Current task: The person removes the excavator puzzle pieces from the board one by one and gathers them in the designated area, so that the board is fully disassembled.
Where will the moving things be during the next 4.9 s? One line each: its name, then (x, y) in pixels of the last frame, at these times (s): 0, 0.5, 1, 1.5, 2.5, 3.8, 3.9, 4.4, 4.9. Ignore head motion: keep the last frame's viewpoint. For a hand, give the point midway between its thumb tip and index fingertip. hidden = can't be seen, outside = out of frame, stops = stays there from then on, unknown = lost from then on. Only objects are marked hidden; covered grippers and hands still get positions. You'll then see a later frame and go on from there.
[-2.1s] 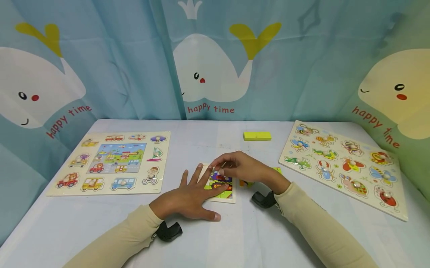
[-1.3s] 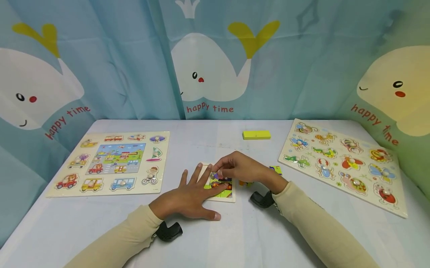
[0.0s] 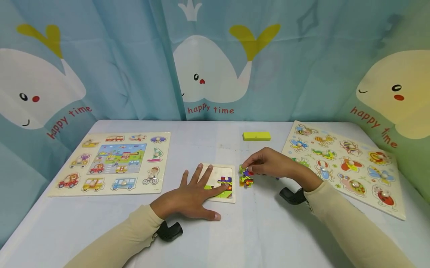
purple excavator cab puzzle piece: (247, 176) (259, 181) stops
right hand: (255, 169) (266, 174) (269, 177) (268, 174) (246, 170) (234, 175) (234, 176) (231, 181) (238, 177)

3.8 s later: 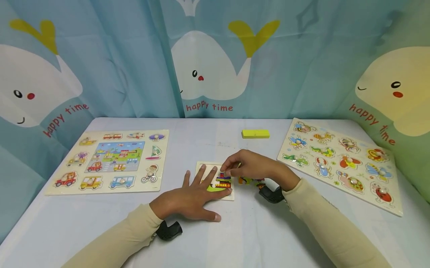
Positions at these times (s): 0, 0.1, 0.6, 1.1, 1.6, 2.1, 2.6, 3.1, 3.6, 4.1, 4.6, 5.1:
excavator track puzzle piece: (224, 179) (224, 179) (224, 183) (230, 177) (244, 177) (262, 172) (277, 179) (275, 181) (273, 180) stops
right hand: (233, 173) (233, 174) (230, 179) (237, 174) (251, 175) (270, 170) (283, 175) (280, 177) (279, 171) (276, 169) (261, 166) (236, 168)

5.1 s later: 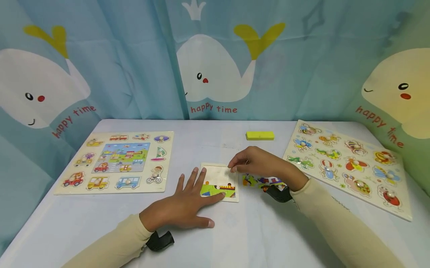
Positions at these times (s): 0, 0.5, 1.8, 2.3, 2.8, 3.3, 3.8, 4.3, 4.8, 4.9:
green and blue corner puzzle piece: (208, 191) (208, 191) (207, 190) (207, 189) (207, 189) (219, 182) (231, 182) (246, 191) (250, 197) (250, 197)
right hand: (240, 170) (222, 176) (215, 181) (213, 181) (214, 182) (226, 176) (239, 176) (253, 184) (257, 191) (256, 191)

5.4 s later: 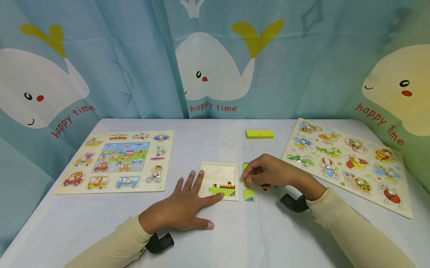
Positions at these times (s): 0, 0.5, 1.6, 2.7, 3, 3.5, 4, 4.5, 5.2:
green edge puzzle piece: (218, 190) (218, 190) (217, 189) (219, 188) (221, 183) (231, 182) (249, 184) (258, 191) (266, 197)
right hand: (255, 181) (243, 175) (229, 183) (226, 184) (228, 179) (240, 177) (256, 180) (266, 186) (274, 192)

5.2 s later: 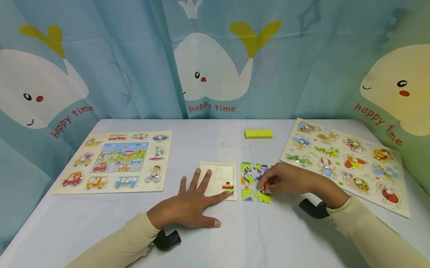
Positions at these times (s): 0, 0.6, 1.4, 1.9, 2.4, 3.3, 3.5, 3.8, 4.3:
green and orange corner puzzle piece: (228, 189) (228, 189) (228, 189) (229, 189) (228, 189) (236, 185) (241, 185) (249, 186) (265, 190)
right hand: (272, 192) (259, 181) (240, 181) (236, 179) (235, 181) (244, 181) (249, 181) (256, 181) (272, 186)

